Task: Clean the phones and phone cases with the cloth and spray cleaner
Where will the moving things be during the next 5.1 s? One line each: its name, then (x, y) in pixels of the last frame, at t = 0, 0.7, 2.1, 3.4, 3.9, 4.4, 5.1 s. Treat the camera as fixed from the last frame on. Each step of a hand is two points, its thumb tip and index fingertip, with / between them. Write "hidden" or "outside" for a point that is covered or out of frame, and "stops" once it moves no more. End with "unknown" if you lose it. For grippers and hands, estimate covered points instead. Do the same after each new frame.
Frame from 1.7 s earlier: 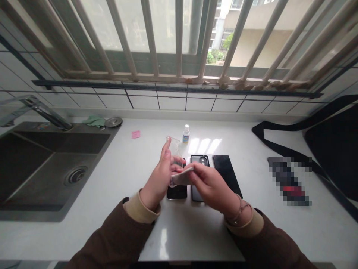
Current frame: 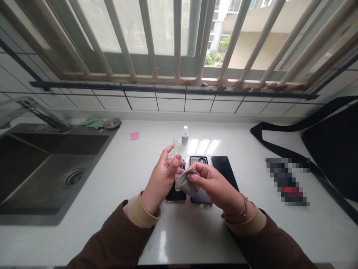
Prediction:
clear phone case: (177, 163) (181, 191) (179, 168) (165, 158) (170, 160) (151, 151) (185, 190)
grey cleaning cloth: (186, 182) (196, 156) (193, 163) (179, 180) (184, 177) (185, 179) (193, 160)
left hand: (180, 155)/(176, 146) (183, 161)/(204, 169) (172, 151)/(179, 149) (158, 149)/(160, 138) (188, 171)/(155, 140) (172, 154)/(136, 135) (194, 170)/(195, 171)
right hand: (186, 175)/(189, 179) (204, 154)/(193, 152) (195, 159)/(189, 155) (181, 172)/(176, 176) (183, 168)/(179, 172) (186, 170)/(181, 174) (198, 159)/(192, 159)

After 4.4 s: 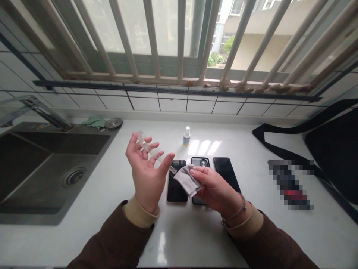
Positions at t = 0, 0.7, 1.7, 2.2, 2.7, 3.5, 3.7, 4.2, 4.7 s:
clear phone case: (154, 152) (187, 191) (180, 179) (167, 166) (162, 163) (179, 174) (186, 182) (189, 190) (189, 192)
grey cleaning cloth: (187, 180) (195, 162) (192, 158) (181, 170) (182, 170) (211, 153) (186, 165) (187, 160) (191, 158)
left hand: (174, 155)/(139, 135) (197, 172)/(197, 172) (180, 160)/(177, 154) (162, 149)/(157, 148) (148, 146)/(161, 144) (170, 150)/(174, 142) (179, 155)/(182, 146) (184, 161)/(190, 152) (188, 162)/(203, 166)
right hand: (188, 171)/(183, 175) (200, 160)/(194, 160) (199, 166)/(189, 156) (188, 175)/(179, 166) (188, 170)/(180, 167) (215, 154)/(210, 148) (196, 172)/(185, 160) (194, 175)/(181, 162) (201, 165)/(194, 154)

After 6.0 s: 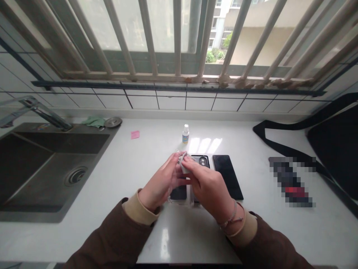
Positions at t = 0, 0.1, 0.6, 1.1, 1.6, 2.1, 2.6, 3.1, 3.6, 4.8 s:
clear phone case: (181, 179) (178, 176) (174, 170) (169, 167) (162, 162) (168, 166) (155, 166) (156, 171) hidden (147, 169)
grey cleaning cloth: (183, 161) (182, 166) (191, 169) (177, 175) (192, 165) (186, 170) (190, 215) (208, 261) (186, 261) (177, 243)
left hand: (179, 153)/(189, 154) (175, 151)/(183, 151) (169, 148)/(178, 148) (162, 145)/(170, 143) (153, 143)/(164, 141) (161, 147)/(171, 145) (161, 144)/(160, 140) (163, 162)/(153, 156) (169, 157)/(169, 153) (169, 148)/(177, 165)
right hand: (193, 172)/(181, 162) (188, 177)/(174, 169) (197, 174)/(188, 162) (184, 182)/(171, 177) (200, 164)/(194, 157) (189, 171)/(182, 164) (201, 197)/(189, 198) outside (187, 258)/outside (181, 242)/(171, 251)

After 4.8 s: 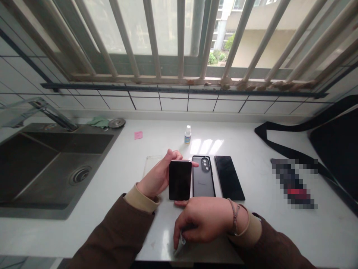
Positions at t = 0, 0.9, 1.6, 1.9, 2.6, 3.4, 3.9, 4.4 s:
grey cleaning cloth: (180, 241) (199, 159) (196, 172) (203, 168) (179, 170) (168, 184) (175, 174) (180, 166)
pink-edged smartphone: (180, 180) (176, 203) (172, 197) (174, 187) (183, 196) (168, 174) (176, 185) (179, 191)
left hand: (172, 148)/(179, 164) (173, 160)/(202, 178) (167, 150)/(197, 166) (167, 147)/(192, 161) (175, 155)/(196, 163) (157, 150)/(175, 156) (168, 152)/(185, 160) (173, 153)/(192, 162)
right hand: (183, 240)/(174, 248) (206, 162)/(199, 155) (200, 174)/(192, 171) (208, 160)/(202, 162) (188, 179)/(173, 172) (171, 208)/(161, 196) (165, 228)/(165, 178) (170, 206)/(170, 170)

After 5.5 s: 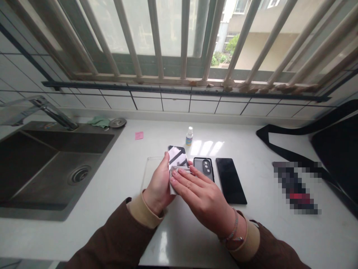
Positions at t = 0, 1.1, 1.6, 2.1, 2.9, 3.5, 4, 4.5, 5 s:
grey cleaning cloth: (178, 176) (189, 157) (187, 162) (178, 176) (184, 167) (196, 158) (205, 155) (200, 156) (195, 158)
pink-edged smartphone: (178, 167) (185, 176) (182, 168) (172, 161) (179, 165) (185, 170) (187, 182) (189, 184) (183, 175)
left hand: (171, 154)/(189, 160) (183, 155)/(195, 151) (177, 152)/(188, 150) (163, 152)/(181, 153) (171, 153)/(183, 151) (180, 157)/(190, 155) (187, 162)/(198, 172) (188, 165)/(201, 174) (183, 157)/(193, 158)
right hand: (183, 191)/(170, 182) (181, 182)/(186, 157) (178, 188)/(183, 163) (174, 197)/(172, 176) (183, 185)/(187, 156) (193, 172)/(197, 148) (221, 160)/(201, 149) (221, 153)/(199, 154) (205, 166)/(198, 151)

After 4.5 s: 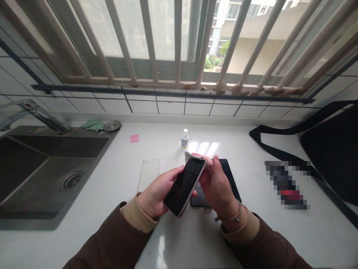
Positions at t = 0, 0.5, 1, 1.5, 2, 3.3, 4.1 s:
grey cleaning cloth: (195, 158) (190, 160) (183, 170) (192, 167) (193, 164) (182, 171) (189, 169)
pink-edged smartphone: (185, 186) (179, 177) (165, 167) (179, 172) (182, 171) (168, 163) (170, 163)
left hand: (184, 167)/(196, 175) (178, 160)/(188, 160) (145, 153)/(164, 147) (164, 152)/(164, 143) (176, 160)/(183, 152) (165, 150)/(171, 151) (188, 174)/(165, 148)
right hand: (214, 154)/(194, 155) (200, 167)/(193, 153) (186, 171)/(176, 167) (187, 168)/(179, 167) (196, 160)/(183, 161) (186, 173)/(178, 165) (193, 164)/(189, 164)

